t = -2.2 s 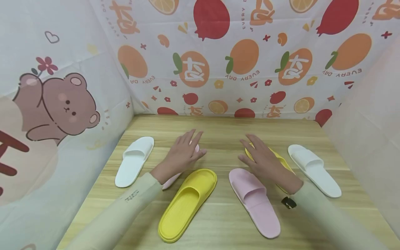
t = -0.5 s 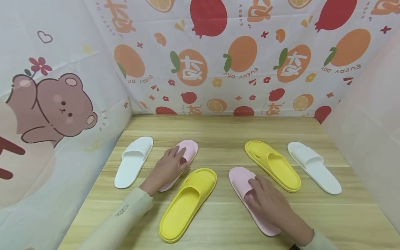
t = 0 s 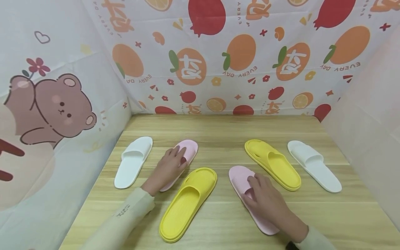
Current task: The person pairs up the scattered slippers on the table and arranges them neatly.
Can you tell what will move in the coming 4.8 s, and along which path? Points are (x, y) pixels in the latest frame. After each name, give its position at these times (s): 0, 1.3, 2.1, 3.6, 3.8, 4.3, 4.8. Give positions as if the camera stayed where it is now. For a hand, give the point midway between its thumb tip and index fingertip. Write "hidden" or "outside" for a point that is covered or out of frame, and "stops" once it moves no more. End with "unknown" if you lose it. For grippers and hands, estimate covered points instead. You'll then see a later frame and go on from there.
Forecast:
pink slipper: (178, 165) (186, 159) (193, 151) (207, 142) (208, 141) (212, 139) (214, 137)
pink slipper: (254, 199) (243, 182) (238, 169) (232, 149) (232, 147) (232, 141) (231, 137)
left hand: (175, 155) (184, 147) (190, 141) (202, 132) (204, 131) (207, 129) (208, 127)
right hand: (236, 189) (227, 173) (223, 159) (219, 138) (219, 136) (219, 130) (219, 127)

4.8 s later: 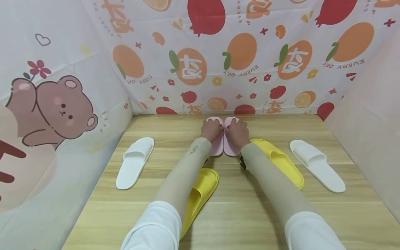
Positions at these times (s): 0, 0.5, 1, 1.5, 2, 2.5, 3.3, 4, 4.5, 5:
yellow slipper: (279, 162) (279, 162) (279, 162) (279, 162) (279, 162) (279, 162) (279, 162) (279, 162) (276, 167) (273, 175)
left hand: (210, 127) (210, 123) (210, 121) (211, 119) (207, 123) (210, 131) (202, 156) (194, 185) (192, 191) (192, 190)
right hand: (220, 126) (221, 123) (221, 122) (221, 121) (222, 121) (231, 128) (252, 147) (260, 151) (259, 154) (256, 161)

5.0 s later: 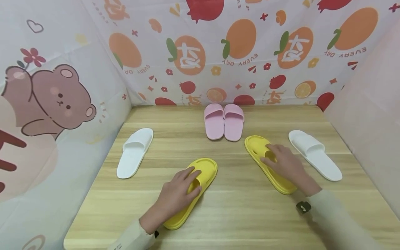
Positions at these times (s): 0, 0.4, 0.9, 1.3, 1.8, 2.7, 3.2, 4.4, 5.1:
yellow slipper: (191, 193) (191, 192) (189, 189) (187, 186) (185, 183) (181, 178) (180, 175) (172, 167) (171, 165)
yellow slipper: (271, 165) (266, 170) (255, 175) (243, 178) (226, 179) (208, 176) (203, 175) (194, 167) (195, 165)
left hand: (191, 180) (189, 176) (186, 172) (183, 169) (181, 167) (177, 162) (174, 159) (166, 151) (165, 149)
right hand: (254, 152) (249, 158) (241, 163) (231, 164) (215, 166) (200, 163) (194, 162) (187, 151) (187, 150)

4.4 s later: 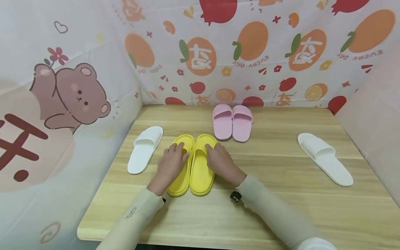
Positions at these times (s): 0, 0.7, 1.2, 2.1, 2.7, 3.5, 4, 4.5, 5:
yellow slipper: (181, 165) (180, 162) (179, 156) (179, 145) (179, 137) (181, 129) (181, 125) stops
yellow slipper: (203, 165) (203, 162) (201, 156) (199, 146) (198, 138) (199, 130) (199, 126) stops
left hand: (175, 149) (174, 146) (173, 140) (172, 130) (173, 122) (174, 114) (174, 112) stops
right hand: (196, 150) (195, 148) (194, 143) (192, 135) (192, 130) (192, 124) (191, 120) (190, 119) (191, 117)

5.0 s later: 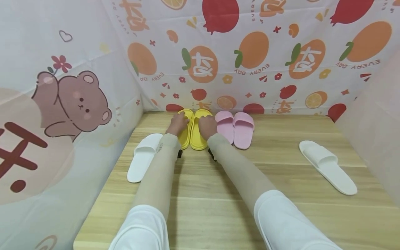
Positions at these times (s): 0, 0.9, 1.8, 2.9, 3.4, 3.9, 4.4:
white slipper: (144, 158) (144, 158) (144, 158) (148, 159) (149, 161) (156, 167) (164, 173)
white slipper: (328, 167) (328, 167) (328, 167) (326, 164) (327, 166) (325, 171) (319, 173)
left hand: (176, 116) (172, 114) (153, 132) (143, 144) (146, 147) (151, 152) (156, 158)
right hand: (193, 123) (201, 116) (264, 130) (303, 146) (303, 149) (302, 153) (299, 155)

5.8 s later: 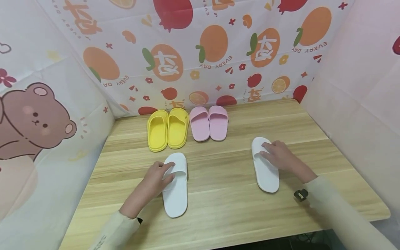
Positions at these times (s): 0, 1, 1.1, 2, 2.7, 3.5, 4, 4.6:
white slipper: (176, 185) (203, 177) (206, 176) (216, 172) (229, 168) (242, 160) (242, 152) (242, 147)
white slipper: (266, 165) (247, 169) (246, 169) (240, 170) (252, 167) (263, 158) (263, 152) (262, 146)
left hand: (163, 171) (191, 164) (194, 163) (205, 157) (218, 154) (230, 148) (231, 140) (231, 136)
right hand: (252, 148) (234, 154) (233, 154) (228, 154) (241, 153) (249, 148) (249, 141) (249, 134)

